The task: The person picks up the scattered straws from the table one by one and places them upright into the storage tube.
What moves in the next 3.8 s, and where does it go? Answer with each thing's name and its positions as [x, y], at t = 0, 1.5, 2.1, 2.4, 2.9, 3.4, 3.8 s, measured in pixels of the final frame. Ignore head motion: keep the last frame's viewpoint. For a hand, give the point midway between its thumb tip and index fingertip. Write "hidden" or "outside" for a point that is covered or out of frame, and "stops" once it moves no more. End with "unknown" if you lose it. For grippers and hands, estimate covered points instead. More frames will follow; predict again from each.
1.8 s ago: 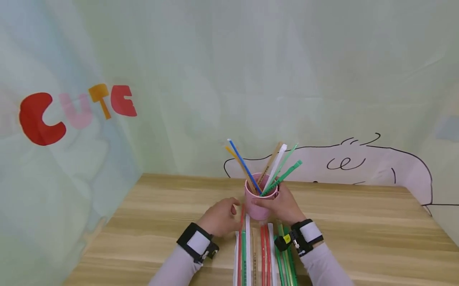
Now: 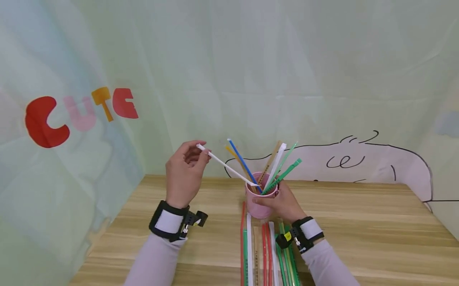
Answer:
short white wrapped straw: [228, 166] [244, 175] stops
dark green wrapped straw: [294, 264] [294, 264] [294, 264] [294, 264] [294, 264] [295, 258] [303, 243]
left hand: [200, 148] [256, 183] stops
right hand: [249, 187] [252, 187] [252, 188] [265, 196] [280, 237] [280, 239] [290, 218]

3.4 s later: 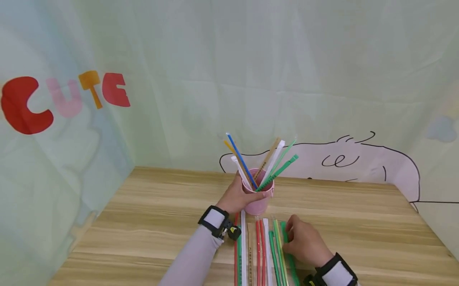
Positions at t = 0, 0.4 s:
dark green wrapped straw: [290, 256] [299, 242]
right hand: [274, 236] [285, 215]

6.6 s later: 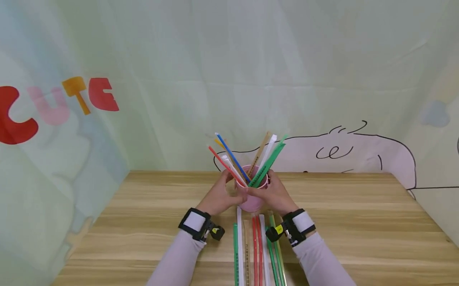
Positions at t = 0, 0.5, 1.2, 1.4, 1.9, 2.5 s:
yellow straw: [280, 253] [280, 253] [280, 253] [280, 253] [287, 251] [292, 249]
left hand: [236, 181] [247, 181] stops
right hand: [241, 178] [240, 178] [260, 197] [267, 215] [267, 225] [273, 222]

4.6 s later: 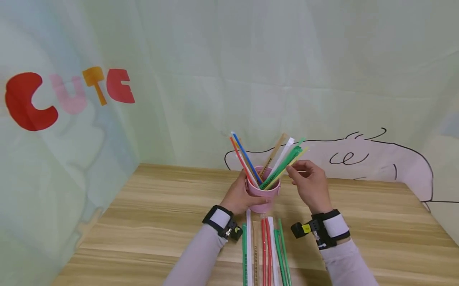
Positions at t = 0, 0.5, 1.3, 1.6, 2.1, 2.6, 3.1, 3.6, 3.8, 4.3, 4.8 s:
long white wrapped straw: [250, 247] [250, 247] [250, 247] [250, 247] [250, 247] [246, 250] [247, 251] [246, 247] [241, 231] [225, 158] [238, 165]
left hand: [254, 182] [255, 182] [256, 183] [239, 192] [239, 219] [241, 218] [245, 216] [240, 213] [234, 196] [194, 139] [216, 153]
right hand: [280, 165] [270, 170] [253, 180] stops

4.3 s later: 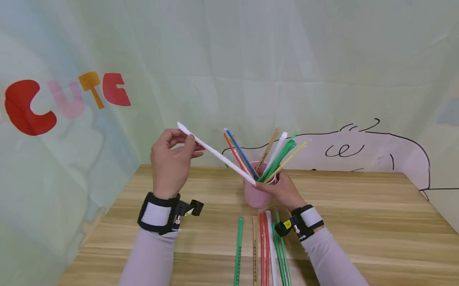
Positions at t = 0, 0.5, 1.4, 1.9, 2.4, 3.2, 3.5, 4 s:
long white wrapped straw: [217, 154] [232, 162] [241, 169] stops
light green straw: [283, 249] [283, 249] [283, 249] [283, 249] [283, 249] [285, 248] [291, 249] [304, 223]
left hand: [187, 137] [210, 151] [249, 178] [254, 177] stops
right hand: [247, 175] [247, 175] [248, 174] [248, 176] [253, 176] [270, 222] [271, 222] [299, 184]

